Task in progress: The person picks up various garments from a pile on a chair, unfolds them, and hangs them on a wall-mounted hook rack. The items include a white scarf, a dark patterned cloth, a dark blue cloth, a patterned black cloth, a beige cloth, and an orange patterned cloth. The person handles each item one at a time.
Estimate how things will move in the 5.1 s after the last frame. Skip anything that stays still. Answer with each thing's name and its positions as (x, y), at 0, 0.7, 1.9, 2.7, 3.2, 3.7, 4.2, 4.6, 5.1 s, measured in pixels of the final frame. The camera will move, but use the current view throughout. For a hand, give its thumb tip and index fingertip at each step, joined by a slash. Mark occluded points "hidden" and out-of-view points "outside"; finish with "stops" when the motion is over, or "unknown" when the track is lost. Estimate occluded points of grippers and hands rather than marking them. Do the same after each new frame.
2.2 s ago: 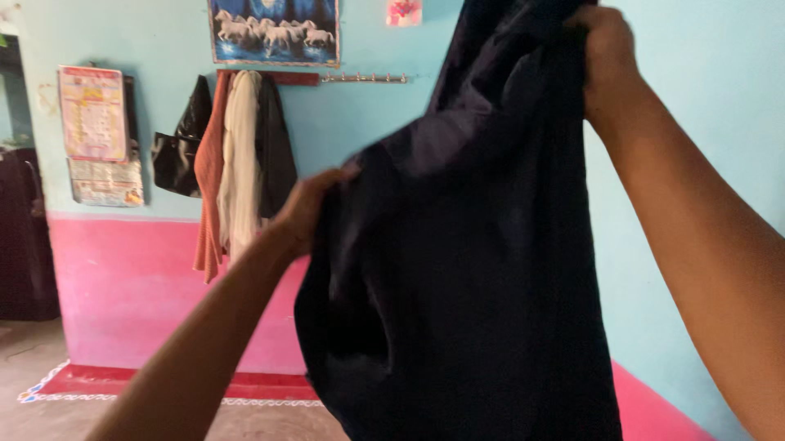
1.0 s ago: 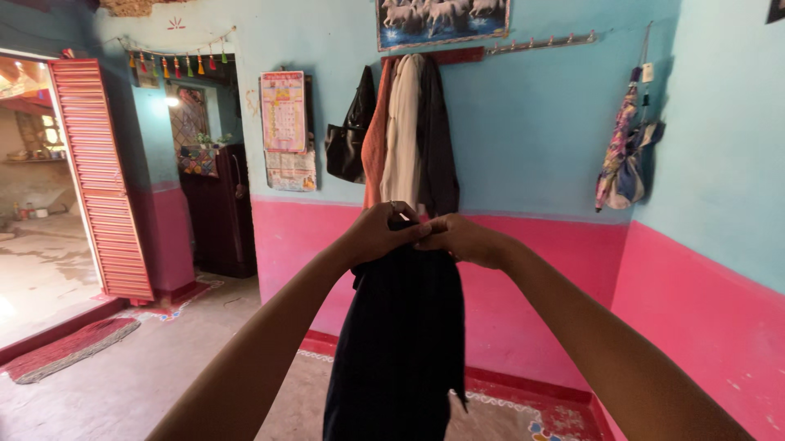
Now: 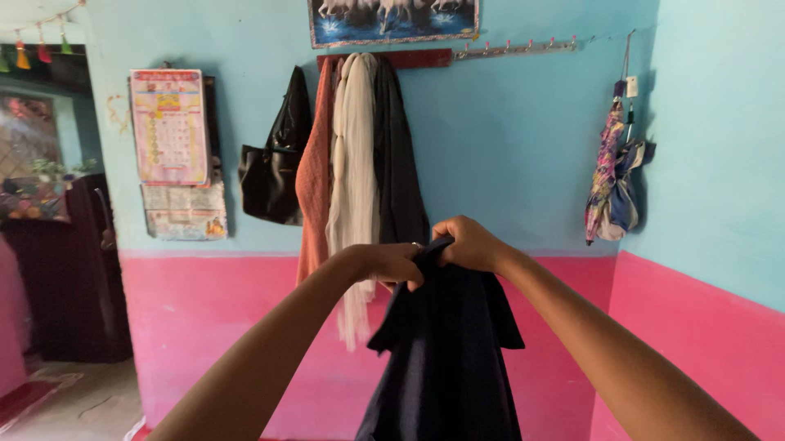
navy blue dotted shirt: (444, 349) (382, 216) (434, 145) (421, 137) (424, 138) (420, 143) (420, 147) (411, 149) (415, 151)
left hand: (416, 282)/(420, 275) (393, 164)/(385, 170) (409, 93)/(411, 81) (407, 86)/(405, 76) (414, 81)/(408, 70) (401, 74)/(396, 68) (399, 67)/(394, 63) (398, 79)/(397, 70) (401, 100)/(404, 95)
right hand: (441, 262)/(444, 258) (400, 180)/(400, 155) (425, 92)/(421, 86) (418, 83)/(414, 77) (417, 76)/(417, 69) (402, 69)/(401, 60) (402, 68)/(403, 64) (408, 79)/(410, 75) (408, 86)/(410, 88)

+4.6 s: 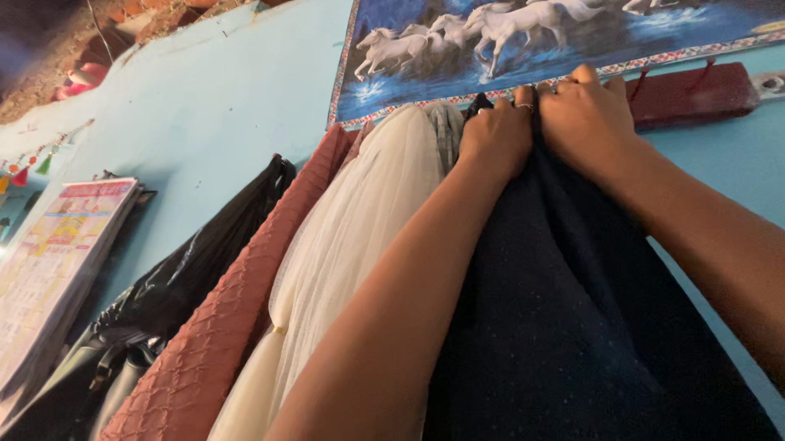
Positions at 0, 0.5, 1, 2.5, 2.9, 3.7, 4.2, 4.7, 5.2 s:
navy blue dotted shirt: (570, 318) (585, 324) (597, 312) (675, 298) (704, 409) stops
left hand: (519, 118)/(514, 99) (531, 182)/(539, 175) (579, 282)/(548, 257) outside unknown
right hand: (547, 110)/(553, 104) (551, 116)/(558, 128) (558, 225)/(557, 162) outside unknown

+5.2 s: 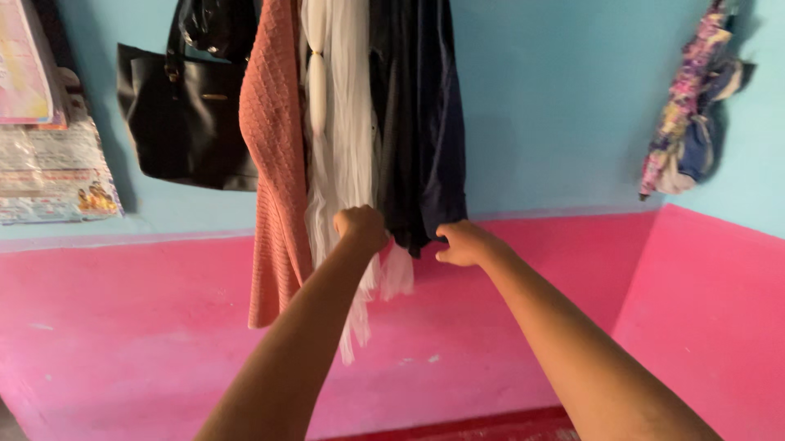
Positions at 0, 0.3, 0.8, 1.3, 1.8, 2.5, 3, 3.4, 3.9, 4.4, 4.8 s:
left hand: (384, 238)/(372, 228) (389, 263)/(377, 255) outside unknown
right hand: (439, 259)/(440, 235) (484, 287)/(485, 265) outside unknown

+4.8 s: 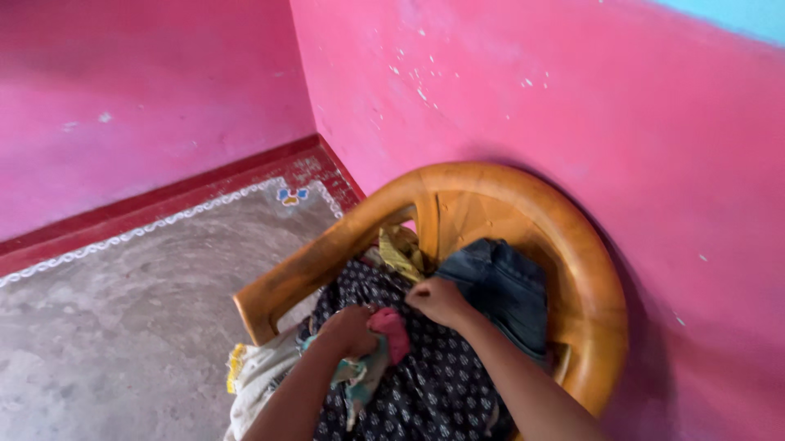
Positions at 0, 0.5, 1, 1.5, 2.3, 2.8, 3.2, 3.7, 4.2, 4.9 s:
black floral-print garment: (417, 380) (386, 359) (410, 304) hidden outside hidden hidden hidden hidden hidden
small pink cloth: (390, 332) (339, 345) (313, 352) hidden hidden hidden hidden hidden hidden hidden
small teal and cream cloth: (359, 374) (306, 374) (210, 349) hidden hidden hidden hidden hidden hidden hidden
left hand: (375, 338)/(376, 312) (326, 336)/(319, 323) (334, 297)/(340, 267) (518, 244)/(540, 180) outside unknown
right hand: (408, 305)/(410, 304) (388, 309)/(399, 292) (441, 167)/(423, 184) unknown

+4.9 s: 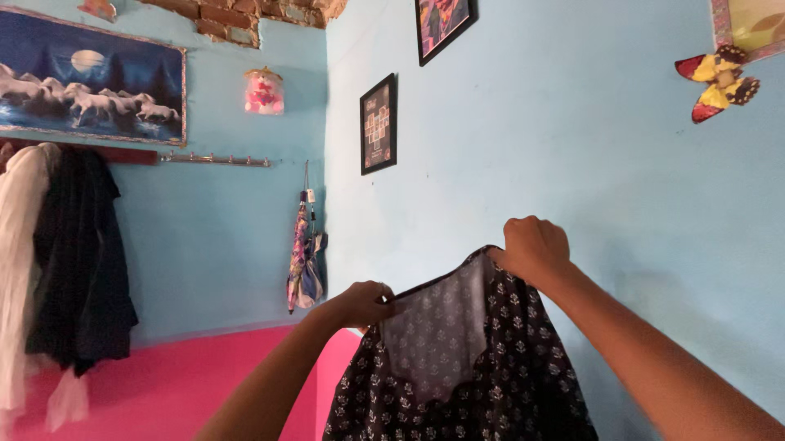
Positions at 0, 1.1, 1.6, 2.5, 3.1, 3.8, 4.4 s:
black floral-print garment: (460, 367) (404, 355) (354, 320) (172, 279) (141, 264) (148, 255) (131, 234)
left hand: (397, 310)/(389, 303) (378, 205)/(366, 229) (290, 196)/(305, 214) (127, 193)/(125, 194) (121, 183)/(120, 185) (136, 206)/(134, 206) (117, 195)/(115, 192)
right hand: (493, 255)/(517, 250) (392, 197)/(384, 213) (347, 154)/(344, 160) (201, 185)/(194, 180) (143, 189)/(159, 195) (146, 204)/(148, 204) (128, 185)/(132, 187)

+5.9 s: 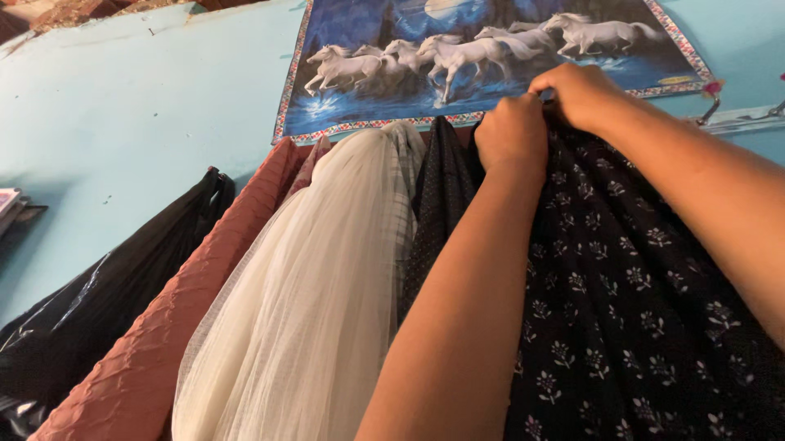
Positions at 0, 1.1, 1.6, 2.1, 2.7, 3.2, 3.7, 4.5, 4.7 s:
black floral-print garment: (619, 306) outside outside outside hidden outside outside hidden hidden
left hand: (529, 110)/(526, 116) (635, 312)/(622, 299) (665, 415)/(595, 426) outside outside outside unknown
right hand: (545, 106)/(532, 96) (611, 269)/(623, 213) (657, 361)/(694, 255) outside outside outside unknown

